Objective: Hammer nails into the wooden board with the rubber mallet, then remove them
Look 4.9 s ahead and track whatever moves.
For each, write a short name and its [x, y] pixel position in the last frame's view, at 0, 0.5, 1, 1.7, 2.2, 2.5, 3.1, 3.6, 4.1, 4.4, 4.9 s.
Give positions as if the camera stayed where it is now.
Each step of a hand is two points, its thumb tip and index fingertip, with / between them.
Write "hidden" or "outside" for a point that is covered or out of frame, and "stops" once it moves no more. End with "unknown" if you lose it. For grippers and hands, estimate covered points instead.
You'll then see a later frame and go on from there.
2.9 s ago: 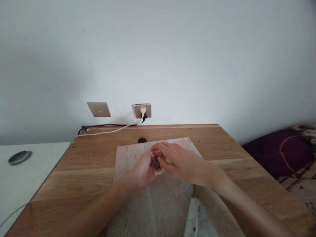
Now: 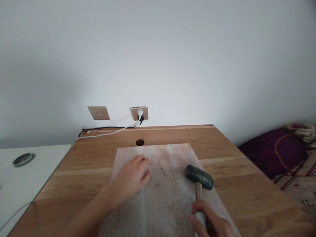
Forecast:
black rubber mallet with wooden handle: [192, 184] [198, 177] [202, 172] [201, 167] [195, 163] [196, 164] [200, 166] [200, 166] [191, 164] [186, 164] [187, 164]
small metal nail: [163, 170] [163, 170] [163, 170] [163, 170] [163, 170] [163, 170] [163, 170] [163, 170] [163, 170] [163, 170] [164, 162]
left hand: [146, 171]/[148, 170] [155, 162]/[160, 165] [180, 154]/[182, 155] [179, 156]/[183, 154] [179, 156]/[185, 148] [174, 158]/[179, 153] [163, 163]/[168, 165] [172, 155]/[173, 156] [170, 155]/[175, 152] [164, 158]/[171, 153] [163, 161]/[168, 162]

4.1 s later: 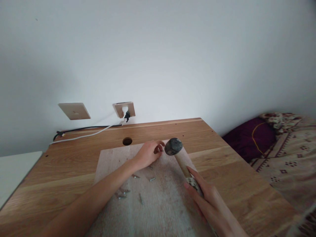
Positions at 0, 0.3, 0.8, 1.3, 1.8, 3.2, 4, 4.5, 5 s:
black rubber mallet with wooden handle: [180, 160] [175, 160] [176, 161] [175, 161] [167, 162] [177, 160] [161, 161] [159, 162] [166, 162]
small metal nail: [152, 179] [152, 179] [152, 179] [152, 179] [152, 179] [147, 151] [147, 152] hidden hidden
small metal nail: [151, 167] [151, 167] [152, 159] [154, 153] [151, 152] hidden hidden hidden hidden
left hand: [159, 153]/[165, 149] [153, 156]/[160, 151] [151, 160]/[157, 161] [153, 154]/[157, 155] [149, 156]/[153, 149] [148, 155]/[151, 157] [145, 156]/[151, 147] [134, 181]/[134, 182] [138, 156]/[139, 160]
right hand: [186, 181]/[183, 169] [183, 181]/[179, 168] [183, 182]/[179, 169] [183, 182]/[180, 169] [174, 185]/[171, 168] [184, 181]/[181, 170] [168, 184]/[165, 169] [167, 185]/[164, 169] [174, 186]/[172, 171]

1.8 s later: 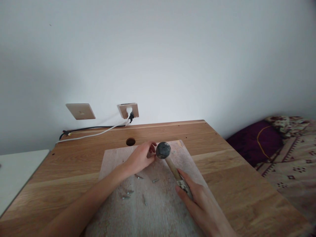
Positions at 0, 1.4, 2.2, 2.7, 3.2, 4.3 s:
black rubber mallet with wooden handle: [170, 163] [180, 162] [164, 163] [163, 163] [169, 164] hidden
small metal nail: [139, 176] [139, 176] [139, 176] [140, 177] hidden [143, 155]
small metal nail: [155, 180] [150, 152] [150, 153] hidden hidden hidden
left hand: [152, 157]/[156, 150] [151, 156]/[154, 158] [148, 157]/[154, 148] [137, 181]/[137, 182] [141, 157]/[142, 160] [142, 159]/[146, 154]
right hand: [177, 187]/[174, 170] [188, 183]/[185, 172] [172, 185]/[168, 170] [170, 187]/[167, 171] [177, 188]/[175, 173] unknown

